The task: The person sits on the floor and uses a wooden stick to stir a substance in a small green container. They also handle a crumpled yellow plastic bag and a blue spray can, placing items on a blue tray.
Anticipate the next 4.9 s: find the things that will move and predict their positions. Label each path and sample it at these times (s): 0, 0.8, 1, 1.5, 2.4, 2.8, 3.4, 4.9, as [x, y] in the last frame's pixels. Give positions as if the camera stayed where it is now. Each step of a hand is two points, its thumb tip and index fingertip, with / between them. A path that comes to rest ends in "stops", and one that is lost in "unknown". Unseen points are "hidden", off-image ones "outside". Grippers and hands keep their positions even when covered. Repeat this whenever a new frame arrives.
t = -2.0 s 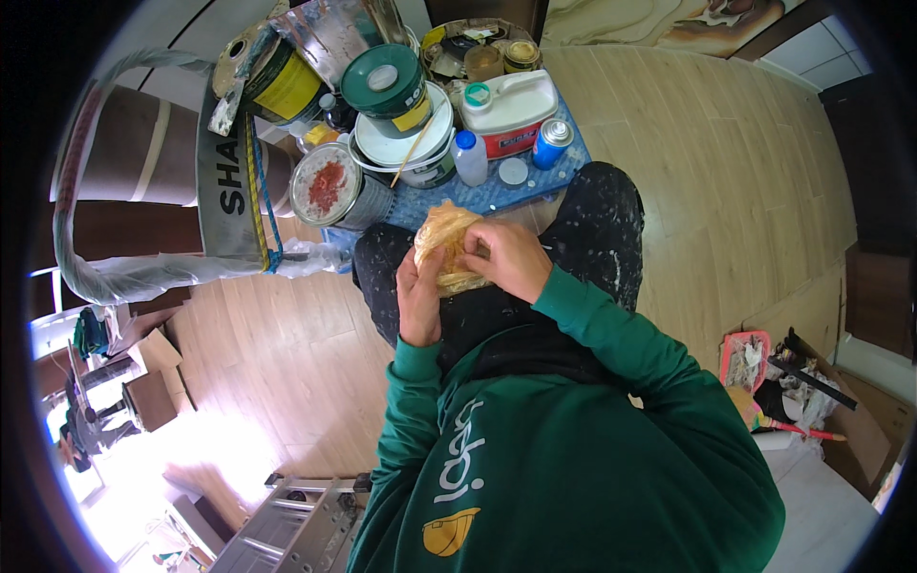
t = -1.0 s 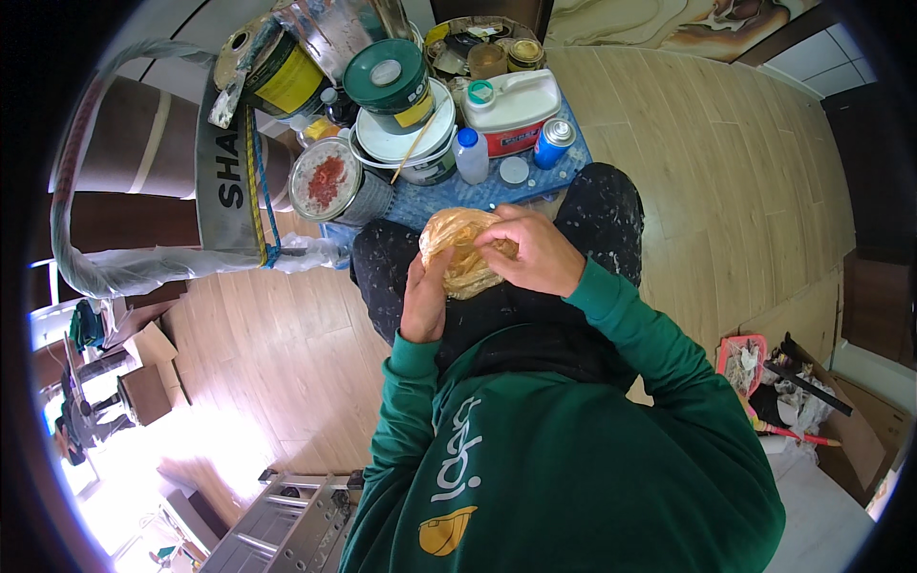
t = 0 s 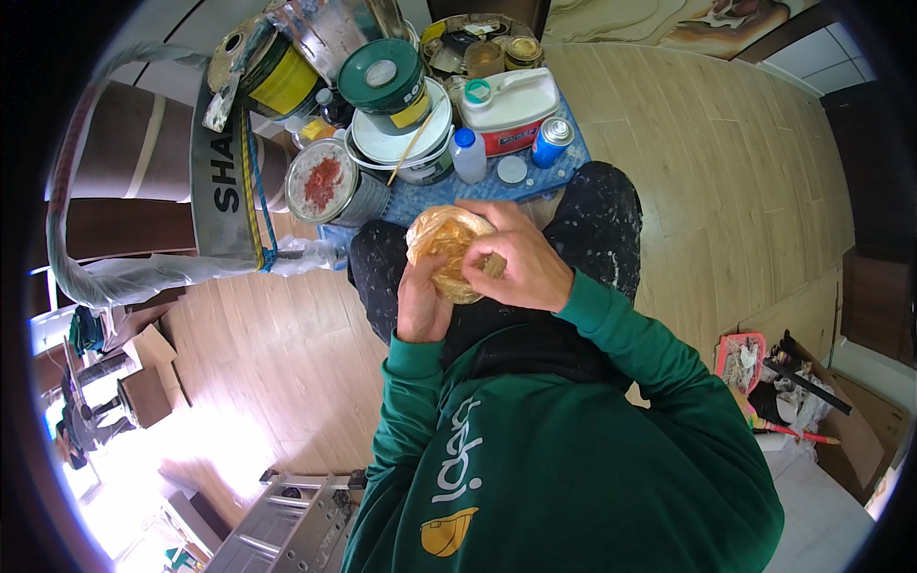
crumpled yellow plastic bag: [450, 251] [456, 253] [453, 252] [454, 250] [453, 246] [455, 244] [458, 219] [442, 239]
left hand: [437, 254]/[445, 227] [455, 267]/[447, 223] [455, 269]/[445, 224] [453, 261]/[439, 222] [451, 257]/[438, 216] [452, 252]/[442, 215] [446, 229]/[435, 191] [431, 254]/[418, 219]
right hand: [472, 272]/[474, 261] [478, 250]/[478, 235] [477, 251]/[477, 239] [484, 240]/[478, 233] [476, 260]/[470, 245] [477, 252]/[472, 240] [459, 198]/[458, 187] [398, 65]/[395, 59]

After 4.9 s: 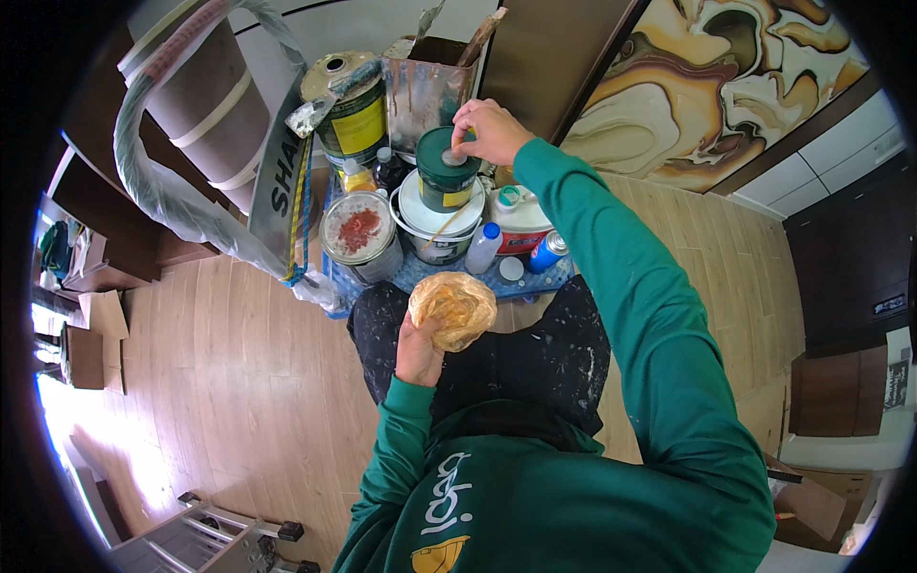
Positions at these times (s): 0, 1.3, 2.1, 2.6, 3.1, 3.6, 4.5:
crumpled yellow plastic bag: [453, 309] [449, 301] [453, 298] [441, 308] [430, 317] [428, 316] [421, 317]
left hand: [441, 319]/[435, 287] [443, 311]/[437, 275] [443, 308]/[436, 273] [429, 321]/[420, 284] [418, 330]/[409, 296] stops
right hand: [458, 153]/[457, 147] [477, 307]/[468, 299] [472, 297]/[468, 290] [460, 144]/[461, 141] [459, 155]/[461, 150] [457, 147]/[459, 144] [466, 115]/[457, 131]

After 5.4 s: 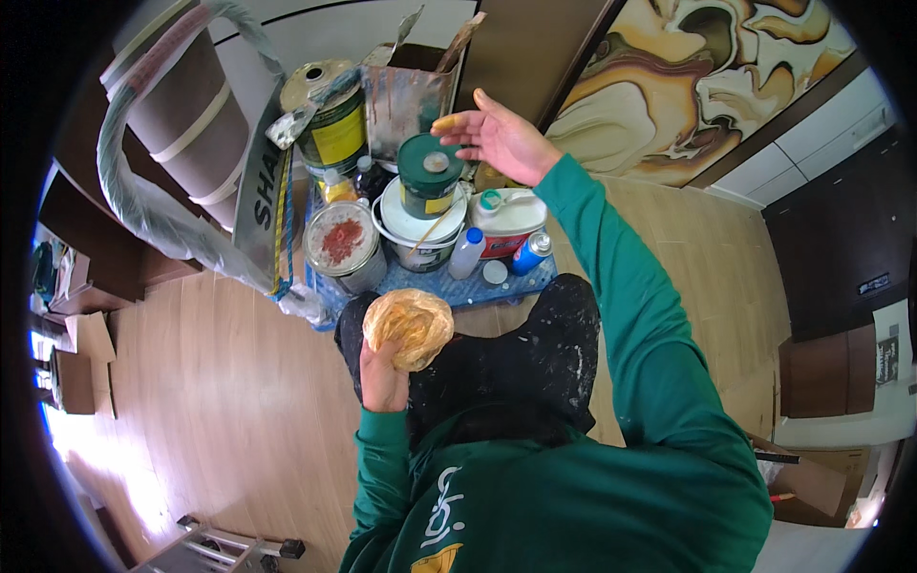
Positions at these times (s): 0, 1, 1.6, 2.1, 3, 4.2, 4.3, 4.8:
crumpled yellow plastic bag: [408, 328] [405, 332] [386, 341] [379, 341] [386, 333] [387, 334] [386, 335] [400, 309]
thin wooden paintbrush: [431, 229] [431, 229] [425, 236] [455, 223] [483, 119] [478, 119] [475, 121] [497, 116]
left hand: [397, 341]/[389, 308] [392, 344]/[387, 313] [378, 354]/[369, 326] [369, 354]/[360, 326] [378, 349]/[367, 324] [378, 350]/[368, 327] [378, 350]/[368, 327] [389, 325]/[383, 299]
right hand: [481, 90]/[437, 124] [451, 143]/[463, 141] [429, 258]/[425, 240] [451, 222]/[455, 216] [490, 111]/[482, 110] [485, 107]/[477, 107] [484, 107]/[476, 107] [523, 99]/[512, 97]

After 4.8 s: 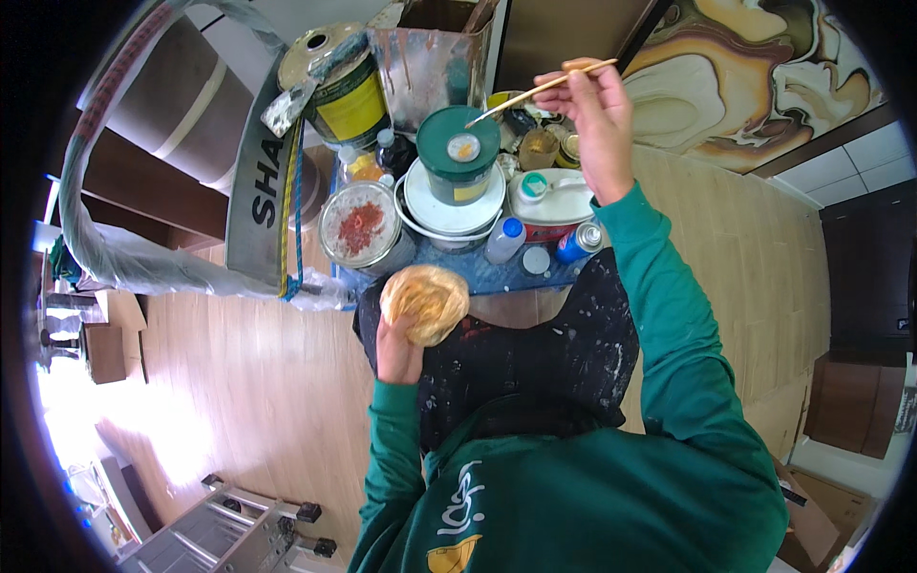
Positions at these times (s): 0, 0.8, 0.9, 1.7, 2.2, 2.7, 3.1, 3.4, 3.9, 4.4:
crumpled yellow plastic bag: [424, 304] [451, 268] [450, 266] [450, 272] [454, 281] stops
thin wooden paintbrush: [542, 90] [587, 140] [584, 139] [581, 139] [582, 136] [532, 109] [519, 110] [525, 116] [519, 115] [523, 108]
left hand: [413, 318]/[408, 287] [434, 261]/[428, 267] [434, 252]/[425, 262] [428, 259]/[396, 265] [406, 267]/[374, 253] [473, 171]/[438, 134] [474, 168]/[448, 138] stops
right hand: [577, 70]/[562, 66] [633, 128]/[620, 119] [631, 126]/[617, 118] [627, 128]/[613, 120] [628, 126]/[615, 118] [553, 93]/[543, 86] [510, 113]/[515, 97] [510, 122]/[504, 121] stops

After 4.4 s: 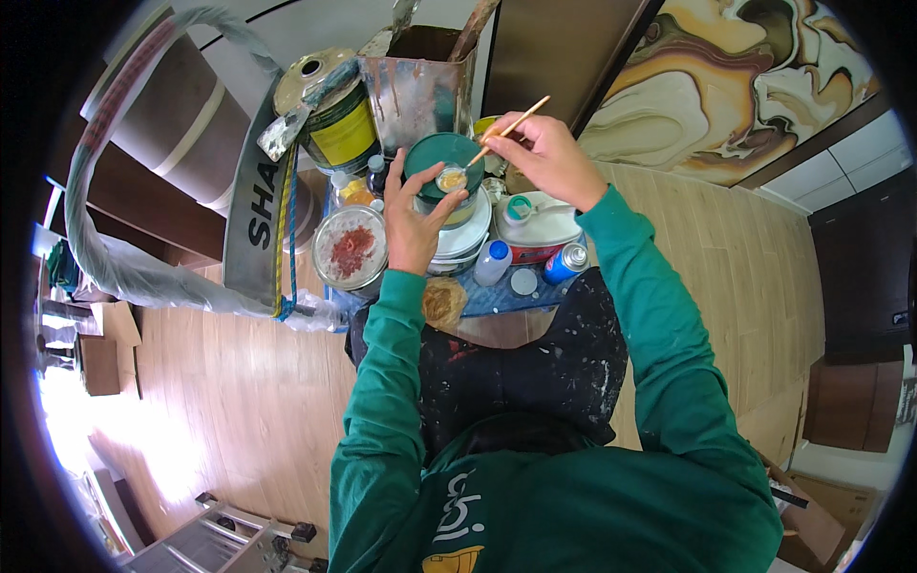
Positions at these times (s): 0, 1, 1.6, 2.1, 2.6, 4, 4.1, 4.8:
thin wooden paintbrush: [506, 133] [503, 138] [505, 136] [503, 139] [499, 145] [488, 148] [497, 149] [498, 143]

